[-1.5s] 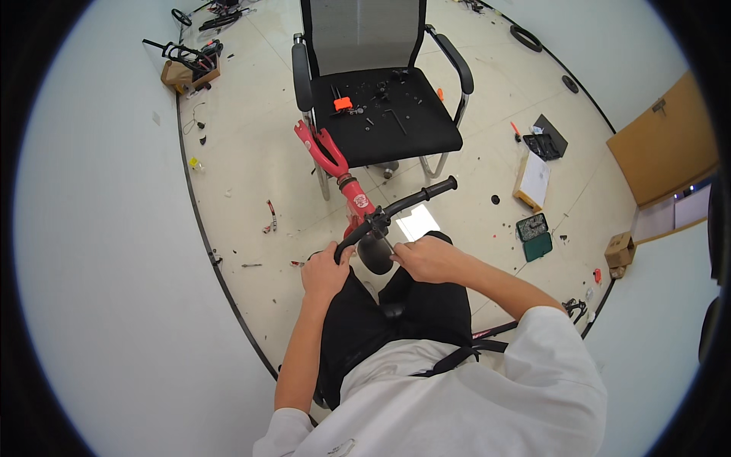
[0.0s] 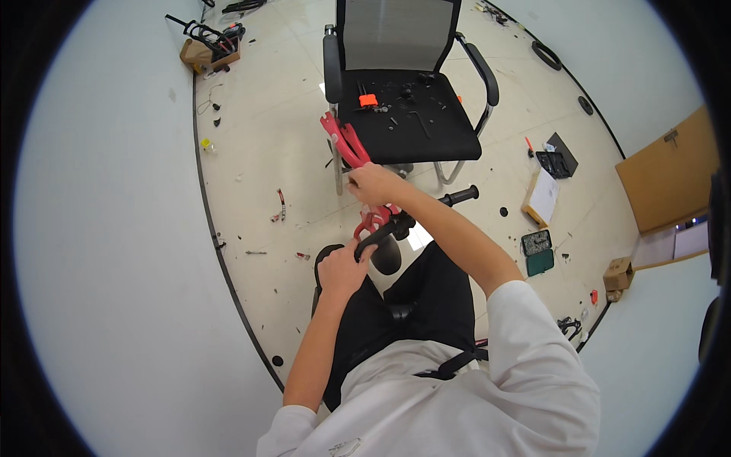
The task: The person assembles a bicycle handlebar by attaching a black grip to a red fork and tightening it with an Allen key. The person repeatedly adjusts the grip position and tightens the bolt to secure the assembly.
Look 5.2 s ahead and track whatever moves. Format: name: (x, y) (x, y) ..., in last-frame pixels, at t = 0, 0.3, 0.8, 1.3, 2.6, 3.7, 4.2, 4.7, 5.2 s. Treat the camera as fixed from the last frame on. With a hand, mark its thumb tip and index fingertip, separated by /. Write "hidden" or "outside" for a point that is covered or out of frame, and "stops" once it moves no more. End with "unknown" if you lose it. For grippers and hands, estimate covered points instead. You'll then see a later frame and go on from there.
red bicycle frame with fork and black handlebar: (382, 211) (379, 213) (380, 213) (380, 219) (381, 202) (375, 218) (375, 226) (382, 224) (386, 224)
long Allen key: hidden hidden hidden hidden (423, 214) (440, 237) hidden hidden hidden
left hand: (374, 246)/(356, 255) (377, 249)/(358, 254) (378, 251)/(359, 255) (380, 252)/(360, 257) (371, 247)/(347, 257) (364, 269)/(351, 272) (368, 277)/(354, 275) (389, 273)/(369, 268) (391, 270)/(371, 273)
right hand: (347, 188)/(360, 190) (366, 172)/(369, 177) (368, 178)/(371, 186) (367, 180)/(365, 184) (411, 221)/(407, 215) (430, 239)/(429, 232) (443, 142)/(446, 147) (430, 159)/(444, 151) (386, 109)/(392, 108)

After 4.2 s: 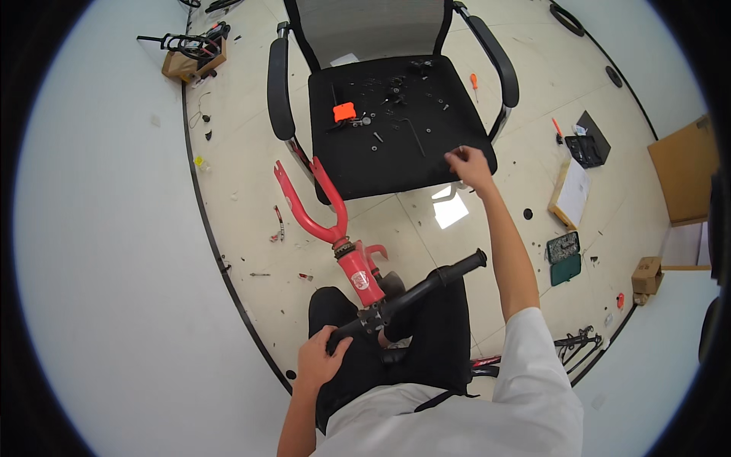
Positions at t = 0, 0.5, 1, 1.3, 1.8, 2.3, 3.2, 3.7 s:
long Allen key: hidden hidden hidden hidden (439, 279) (421, 287) (398, 297) hidden
left hand: (351, 340)/(337, 334) (370, 341)/(349, 333) (372, 338)/(351, 338) (376, 340)/(354, 340) (367, 324)/(346, 329) (367, 315)/(346, 317) (371, 316)/(349, 316) (374, 319)/(352, 316)
right hand: (444, 155)/(451, 160) (432, 174)/(450, 159) (373, 113)/(381, 110) (368, 114)/(373, 111) (412, 294)/(414, 284) (401, 299)/(403, 290) (396, 298)/(399, 288) (395, 240)/(402, 263)

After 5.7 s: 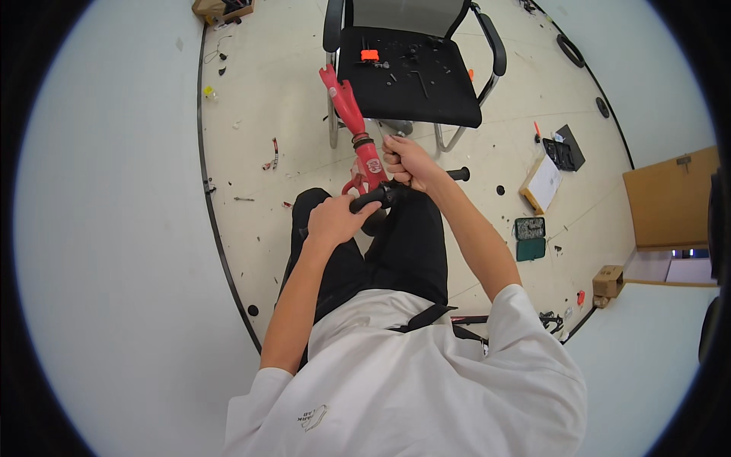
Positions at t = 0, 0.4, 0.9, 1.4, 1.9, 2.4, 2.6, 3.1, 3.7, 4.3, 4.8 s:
long Allen key: hidden hidden hidden (426, 197) (421, 186) (417, 176) (424, 199) (412, 189) (397, 178) (405, 226) (406, 171)
left hand: (379, 205)/(354, 213) (380, 206)/(354, 214) (380, 209)/(352, 217) (376, 204)/(350, 211) (373, 208)/(350, 207) (378, 209)/(352, 217) (377, 209)/(353, 217) (375, 220)/(360, 218) (384, 216)/(358, 222) (383, 219)/(358, 225) (381, 211)/(355, 216)
right hand: (384, 134)/(392, 150) (355, 170)/(367, 178) (367, 157)/(374, 168) (442, 206)/(434, 203) (364, 221)/(369, 210) (424, 153)/(425, 162) (447, 206)/(445, 212) (374, 233)/(362, 220) (381, 159)/(385, 155) (402, 258)/(406, 250) (397, 155)/(402, 151)

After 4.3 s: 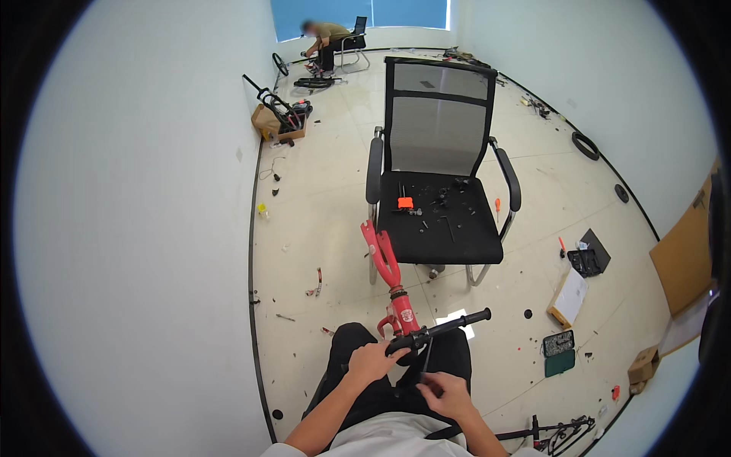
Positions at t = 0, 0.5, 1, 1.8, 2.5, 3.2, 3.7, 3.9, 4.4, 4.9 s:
red bicycle frame with fork and black handlebar: (404, 314) (403, 309) (398, 296) (396, 293) stops
long Allen key: (427, 358) (431, 310) (418, 342) (446, 318) (436, 298) (445, 292) (452, 287) (449, 311) (447, 300) (446, 289)
left hand: (409, 351)/(387, 355) (407, 345)/(385, 348) (400, 330)/(380, 334) (401, 324)/(378, 331) (403, 323)/(382, 327) stops
right hand: (422, 383)/(426, 377) (424, 297)/(428, 293) (415, 362)/(423, 360) (458, 326)/(464, 331) (438, 287)/(444, 288) (382, 301)/(390, 293) (458, 276)/(465, 278) (466, 318)/(471, 322) (381, 304)/(388, 294) (451, 276)/(458, 280)

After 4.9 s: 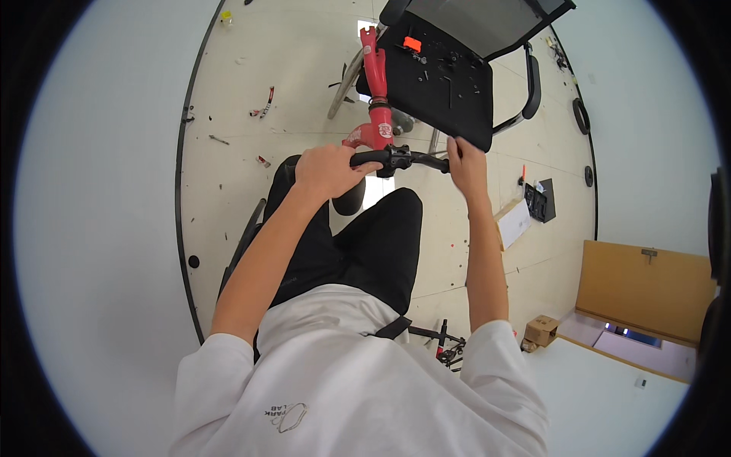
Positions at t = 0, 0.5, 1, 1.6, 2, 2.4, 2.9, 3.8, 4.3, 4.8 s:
long Allen key: (435, 153) (431, 145) (426, 138) (421, 137) (418, 136) (443, 163) (435, 169) (418, 183) (421, 145) (447, 166)
left hand: (381, 168)/(349, 165) (380, 161)/(345, 161) (384, 160)/(349, 161) (382, 156)/(349, 149) (384, 163)/(348, 164) (383, 169)/(345, 170) (382, 168)/(349, 168) (383, 168)/(348, 164) (390, 171)/(358, 164) (386, 165)/(353, 161)
right hand: (449, 141)/(451, 150) (371, 172)/(386, 164) (433, 117)/(434, 119) (381, 177)/(393, 175) (405, 109)/(409, 106) (457, 173)/(461, 184) (363, 149)/(374, 140) (410, 213)/(417, 213) (393, 113)/(398, 109) (461, 175)/(467, 185)

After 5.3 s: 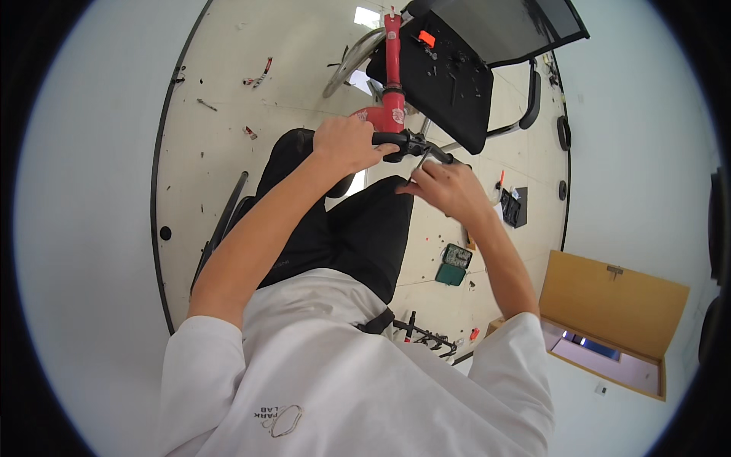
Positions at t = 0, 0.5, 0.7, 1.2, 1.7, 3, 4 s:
long Allen key: (418, 167) (430, 134) (435, 136) (440, 150) (434, 176) (409, 201) (392, 175)
left hand: (393, 151)/(358, 143) (399, 155)/(362, 149) (400, 156)/(360, 152) (396, 162)/(358, 154) (381, 165)/(343, 160) (378, 164)/(342, 156) (359, 166)/(341, 155)
right hand: (402, 188)/(422, 180) (411, 99)/(413, 100) (428, 106)/(431, 110) (453, 134)/(453, 143) (446, 186)/(454, 202) (408, 218)/(412, 179) (375, 173)/(391, 165)

